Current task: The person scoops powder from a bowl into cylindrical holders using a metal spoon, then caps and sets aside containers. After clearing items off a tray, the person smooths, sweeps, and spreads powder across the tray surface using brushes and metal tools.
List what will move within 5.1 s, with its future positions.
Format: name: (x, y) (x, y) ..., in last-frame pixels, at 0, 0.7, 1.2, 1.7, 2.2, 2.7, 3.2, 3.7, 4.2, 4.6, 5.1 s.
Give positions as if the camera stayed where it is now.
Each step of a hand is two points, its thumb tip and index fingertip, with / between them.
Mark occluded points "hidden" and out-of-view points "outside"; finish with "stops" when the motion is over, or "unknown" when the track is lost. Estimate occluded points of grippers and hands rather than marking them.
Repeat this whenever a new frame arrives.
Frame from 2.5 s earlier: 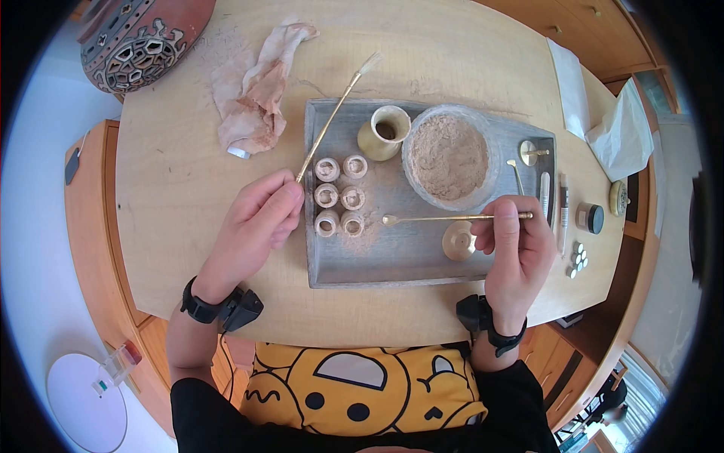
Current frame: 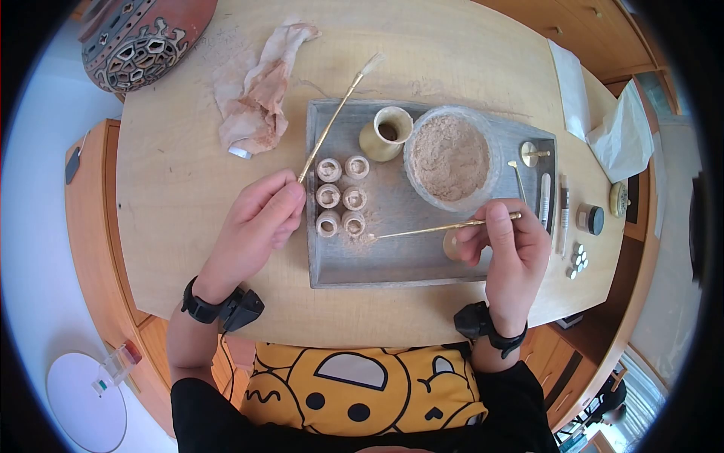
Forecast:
long brass spoon: (446, 228) (445, 230) (462, 225) (507, 195) (492, 195) (427, 226) (415, 231) (534, 185) (507, 189) (472, 204) (423, 227)
right hand: (495, 207)/(477, 214) (514, 228)/(494, 226) (533, 231)/(513, 231) (561, 196)/(540, 198) (563, 200)/(534, 200) (504, 217)/(478, 223) (496, 233)/(473, 233) (584, 218)/(566, 207) (566, 194)/(540, 195) (546, 201)/(517, 205) (499, 218)/(473, 223)

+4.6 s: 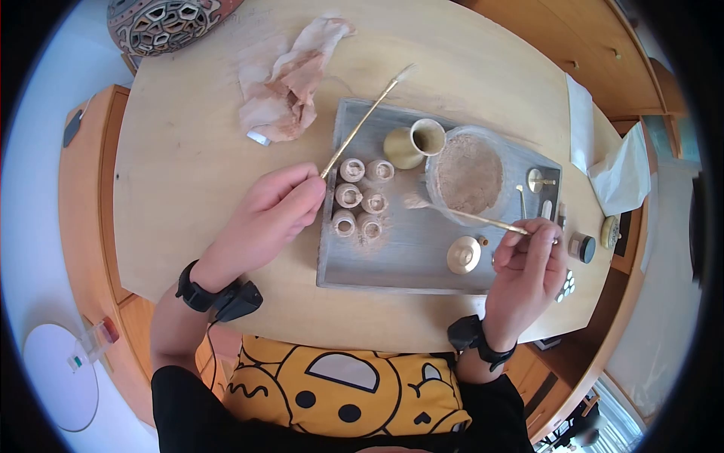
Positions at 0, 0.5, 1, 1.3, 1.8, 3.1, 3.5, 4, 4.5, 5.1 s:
long brass spoon: (484, 221) (438, 237) (439, 246) (437, 252) (531, 224) (441, 245) (528, 259) (515, 217) (509, 216) (436, 245)
right hand: (552, 227)/(525, 227) (512, 237)/(486, 238) (502, 258)/(487, 253) (500, 263)/(489, 259) (571, 243)/(557, 234) (502, 259)/(487, 255) (559, 274)/(549, 266) (563, 230)/(545, 226) (572, 232)/(546, 228) (502, 261)/(488, 256)

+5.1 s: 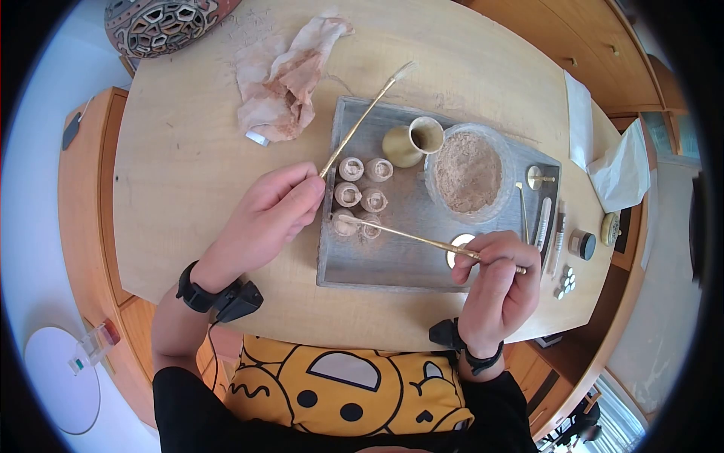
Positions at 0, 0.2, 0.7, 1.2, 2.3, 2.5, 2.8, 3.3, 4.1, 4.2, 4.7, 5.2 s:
long brass spoon: (436, 243) (442, 254) (515, 199) (516, 202) (440, 247) (528, 240) (534, 188) (518, 189) (430, 236) (433, 237) (532, 206) (518, 203)
right hand: (502, 258)/(487, 254) (498, 272)/(491, 265) (561, 218)/(544, 212) (569, 219)/(546, 214) (498, 260)/(485, 258) (560, 255)/(550, 249) (572, 221)/(560, 208) (568, 207)/(546, 201) (496, 237)/(477, 236) (506, 239)/(485, 238) (578, 222)/(559, 218) (571, 214)/(547, 212)

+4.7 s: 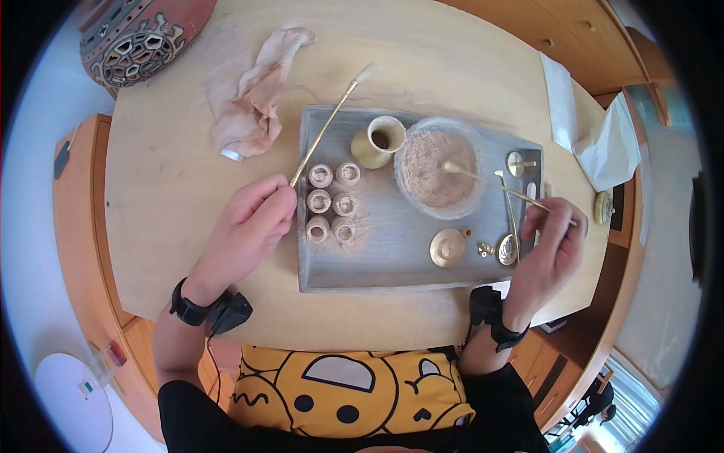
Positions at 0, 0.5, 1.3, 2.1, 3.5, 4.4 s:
long brass spoon: (511, 193) (496, 191) (404, 240) (412, 240) (408, 230) (421, 225)
long brass spatula: (326, 126) (326, 126) (321, 128) (321, 128) (314, 131) (312, 135)
right hand: (562, 204)/(542, 202) (554, 197)/(529, 197) (477, 225)/(455, 231) (466, 225)/(452, 232) (472, 222)/(445, 227) (472, 218)/(458, 221)

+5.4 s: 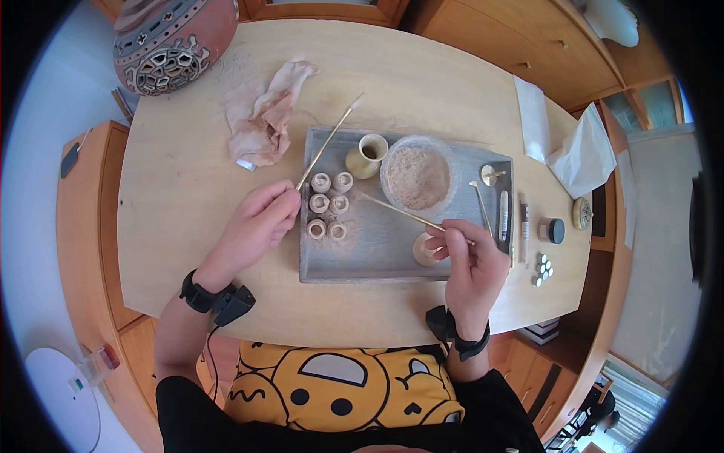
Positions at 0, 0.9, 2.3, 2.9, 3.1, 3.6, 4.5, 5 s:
long brass spoon: (419, 219) (419, 252) (404, 227) (395, 236) (393, 237) (425, 240) (396, 258) (410, 255)
small powder-filled glass jar: (337, 231) (337, 231) (337, 231) (337, 231) (337, 231) (337, 231) (349, 219) (359, 210)
right hand: (449, 229)/(445, 226) (424, 258)/(430, 245) (449, 223)/(434, 226) (449, 236)/(434, 236) (441, 241)/(428, 238) (475, 252)/(464, 246) (421, 275)/(422, 265) (423, 268)/(425, 257)

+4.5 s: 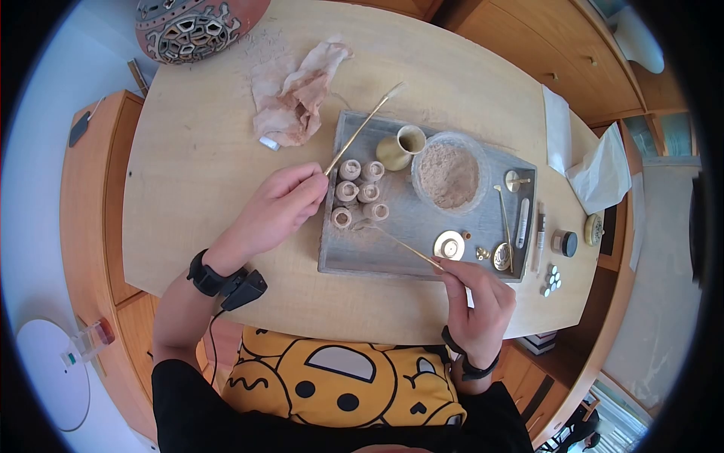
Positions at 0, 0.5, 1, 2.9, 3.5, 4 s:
long brass spoon: (421, 256) (436, 254) (417, 247) (426, 226) (415, 232) (441, 236)
right hand: (444, 275)/(447, 265) (447, 268)/(451, 258) (428, 265)/(433, 251) (468, 226)/(451, 227) (467, 242)/(454, 236) (484, 253)/(473, 246)

